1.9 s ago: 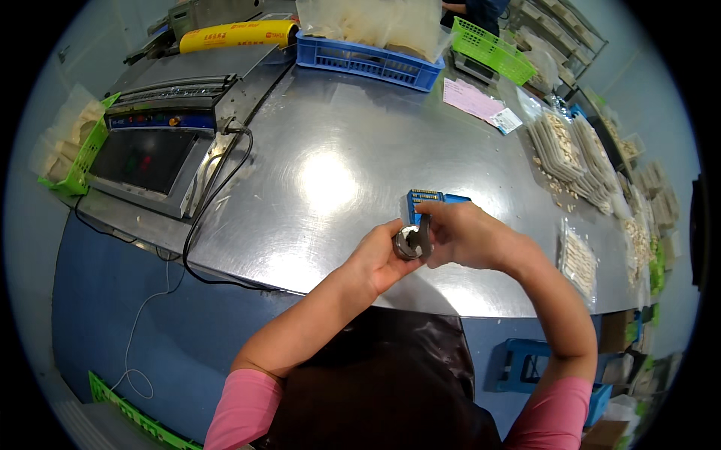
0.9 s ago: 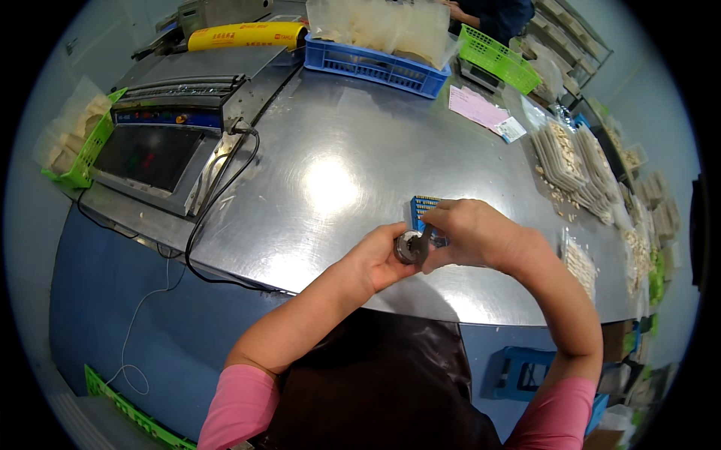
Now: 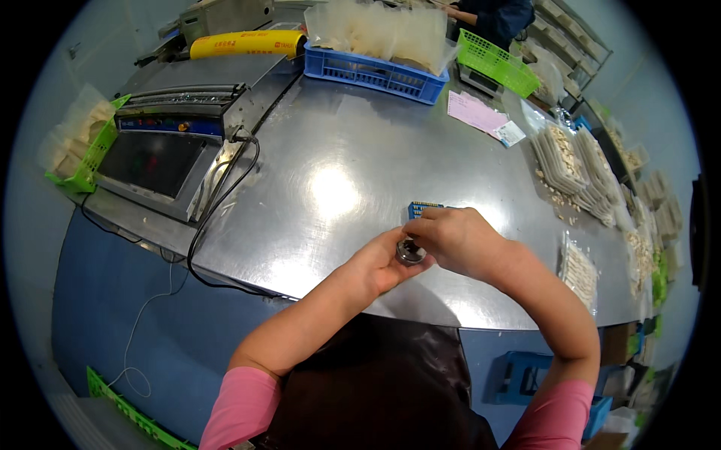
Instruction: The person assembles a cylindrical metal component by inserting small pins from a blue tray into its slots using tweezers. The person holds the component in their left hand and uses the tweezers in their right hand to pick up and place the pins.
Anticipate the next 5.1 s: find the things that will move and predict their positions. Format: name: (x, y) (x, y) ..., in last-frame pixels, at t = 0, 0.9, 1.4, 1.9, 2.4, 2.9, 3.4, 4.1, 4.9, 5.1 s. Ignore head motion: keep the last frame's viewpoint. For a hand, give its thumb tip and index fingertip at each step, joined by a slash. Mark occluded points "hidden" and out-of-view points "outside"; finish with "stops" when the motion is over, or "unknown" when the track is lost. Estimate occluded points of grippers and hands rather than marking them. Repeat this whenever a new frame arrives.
flat metal wrench: (415, 242) (421, 238) (420, 232) (419, 227) (417, 222) (421, 227) (426, 233) (423, 221) (429, 218) (426, 224)
left hand: (416, 230)/(420, 233) (410, 226)/(422, 229) (412, 228)/(424, 228) (417, 228)/(425, 226) (409, 225)/(424, 227) (411, 226)/(425, 228) (402, 222)/(421, 228) (407, 224)/(424, 225) stops
right hand: (431, 242)/(411, 229) (439, 243)/(423, 232) (428, 247)/(412, 235) (422, 248)/(409, 234) (426, 230)/(420, 218) (421, 235)/(413, 223) (419, 259)/(433, 241) (419, 230)/(423, 214) (423, 222)/(426, 206) (437, 227)/(437, 213)

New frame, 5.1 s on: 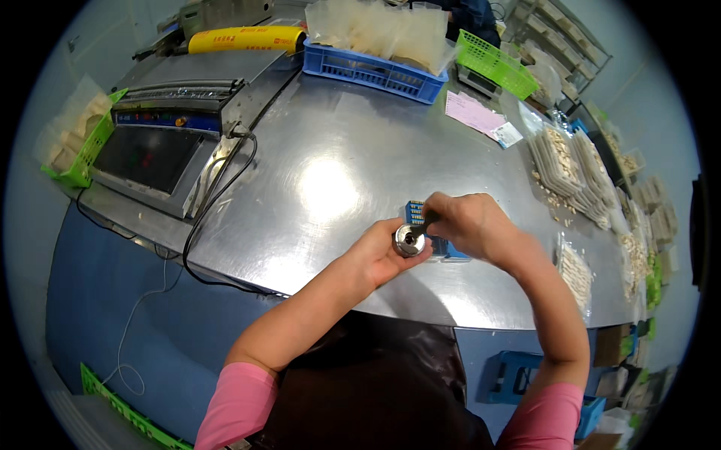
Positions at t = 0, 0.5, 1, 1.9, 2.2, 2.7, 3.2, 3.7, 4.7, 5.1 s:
right hand: (436, 227)/(435, 212) (433, 248)/(420, 243) (420, 228)/(418, 222) (431, 253)/(425, 248) (423, 255)/(422, 245) (433, 232)/(436, 224) (439, 260)/(428, 249) (440, 261)/(426, 251) (445, 237)/(445, 227) (445, 248)/(429, 235)

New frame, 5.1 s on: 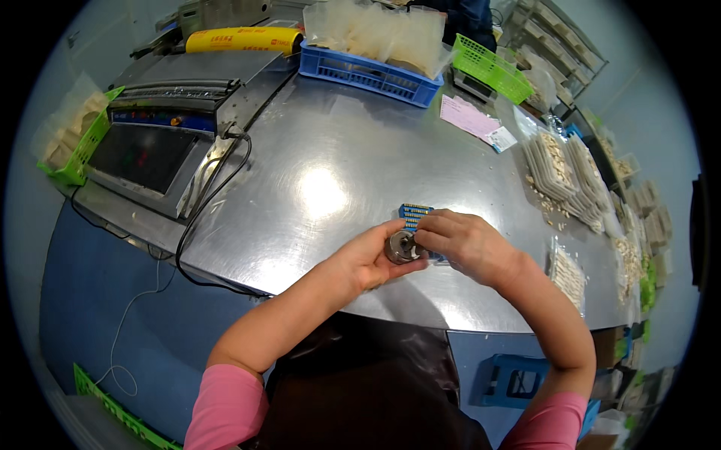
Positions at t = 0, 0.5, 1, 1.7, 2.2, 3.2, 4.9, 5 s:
cylindrical metal component: (402, 247) (398, 250) (379, 240) (393, 245) (402, 257) (402, 249) stops
flat metal wrench: (424, 224) (431, 215) (438, 206) (489, 204) (469, 216) (419, 245) stops
left hand: (401, 218)/(417, 234) (395, 218)/(409, 242) (377, 215)/(395, 239) (395, 219)/(409, 246) (407, 228)/(416, 253) (402, 227)/(420, 249) (405, 219)/(418, 248) (406, 221)/(418, 250)
right hand: (438, 252)/(422, 239) (427, 253)/(418, 245) (443, 216)/(447, 211) (501, 206)/(499, 206) (430, 262)/(421, 254) (436, 249)/(432, 235) (438, 248)/(423, 237) (437, 251)/(420, 240)

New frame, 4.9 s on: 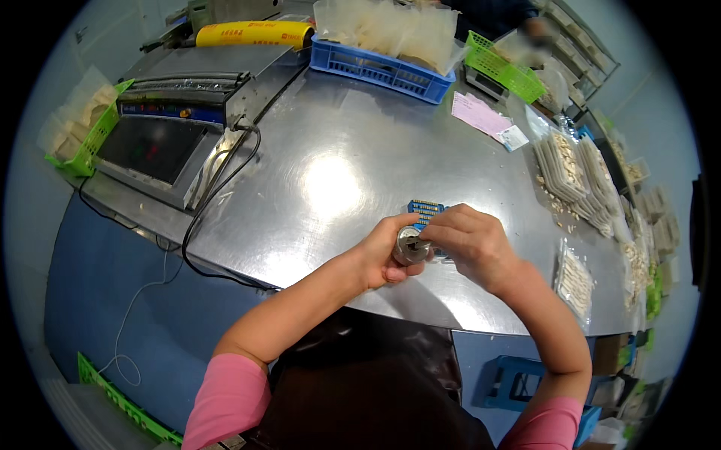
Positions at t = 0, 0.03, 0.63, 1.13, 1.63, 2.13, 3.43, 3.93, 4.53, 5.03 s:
cylindrical metal component: (411, 245) (412, 246) (406, 250) (402, 243) (403, 246) (405, 259) (400, 264) (406, 318) (412, 318) (358, 255)
flat metal wrench: (421, 242) (421, 244) (410, 260) (429, 243) (449, 225) hidden (408, 273) (429, 338) (433, 331) (482, 316)
left hand: (414, 215)/(426, 245) (415, 216)/(426, 246) (415, 223)/(418, 249) (405, 220)/(409, 242) (400, 214)/(422, 248) (416, 233)/(416, 257) (407, 225)/(411, 260) (429, 331)/(426, 299) (421, 298)/(420, 319) (350, 233)/(373, 248)
right hand: (446, 245)/(431, 233) (445, 248)/(428, 236) (417, 266)/(429, 258) (407, 227)/(416, 251) (446, 225)/(451, 223) (428, 268)/(415, 261) (391, 290)/(420, 276) (393, 344)/(417, 325) (402, 335)/(420, 322) (457, 312)/(461, 301)

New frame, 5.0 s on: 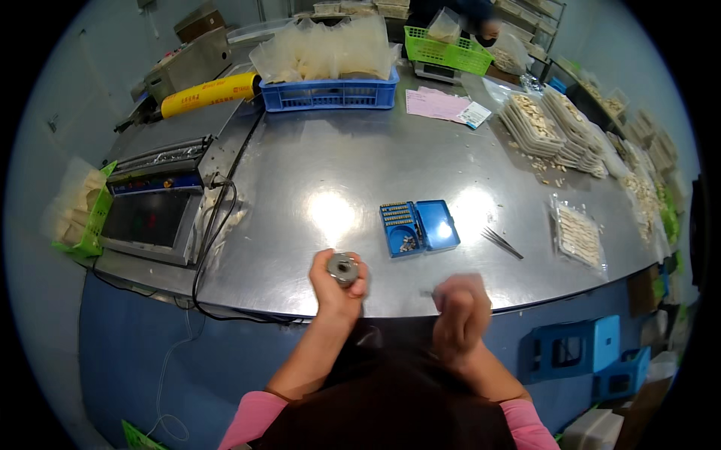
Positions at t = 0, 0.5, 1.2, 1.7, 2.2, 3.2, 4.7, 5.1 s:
cylindrical metal component: (342, 269) (288, 269) (372, 249) (342, 256) (303, 267) hidden hidden (200, 370)
flat metal wrench: (433, 295) (321, 262) (327, 258) (327, 258) (327, 258) (336, 265) (374, 263) (196, 305)
blue hinged pin case: (419, 227) (419, 227) (420, 230) (401, 218) (400, 217) (399, 212) (384, 265) (231, 300)
metal tweezers: (502, 243) (502, 243) (502, 243) (502, 243) (502, 243) (451, 242) (398, 252) (171, 278)
left hand: (331, 252)/(354, 259) (272, 251)/(297, 254) (369, 227)/(384, 228) (334, 233)/(354, 231) (289, 245)/(322, 240) (327, 267)/(324, 272) (365, 250)/(343, 239) (188, 358)/(196, 356)
right hand: (430, 298)/(434, 286) (327, 272)/(327, 244) (462, 225)/(467, 229) (392, 235)/(400, 228) (383, 236)/(386, 228) (392, 232)/(417, 217) (379, 263)/(378, 249) (206, 300)/(216, 288)

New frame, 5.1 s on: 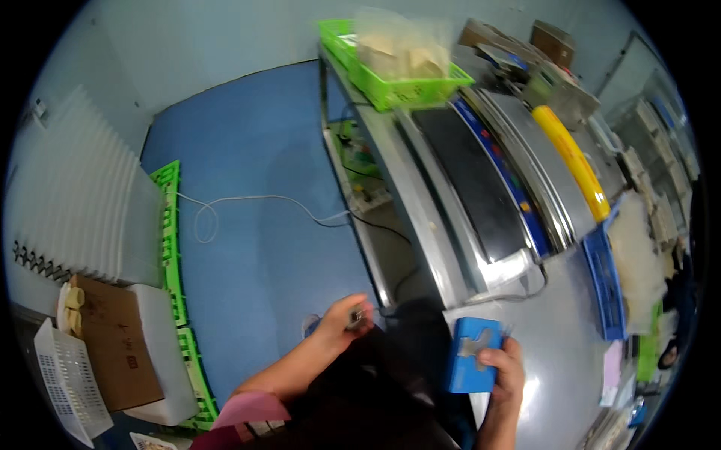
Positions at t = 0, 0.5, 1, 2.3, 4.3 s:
cylindrical metal component: (356, 318) (172, 296) (196, 185) (261, 66) (241, 33)
blue hinged pin case: (474, 355) (267, 237) (339, 145) hidden hidden
left hand: (360, 298)/(367, 307) (172, 278)/(170, 284) (200, 177)/(202, 181) (275, 59)/(272, 65) (242, 26)/(251, 28)
right hand: (482, 354)/(476, 333) (265, 222)/(268, 234) (347, 140)/(348, 144) (341, 193)/(346, 197) outside

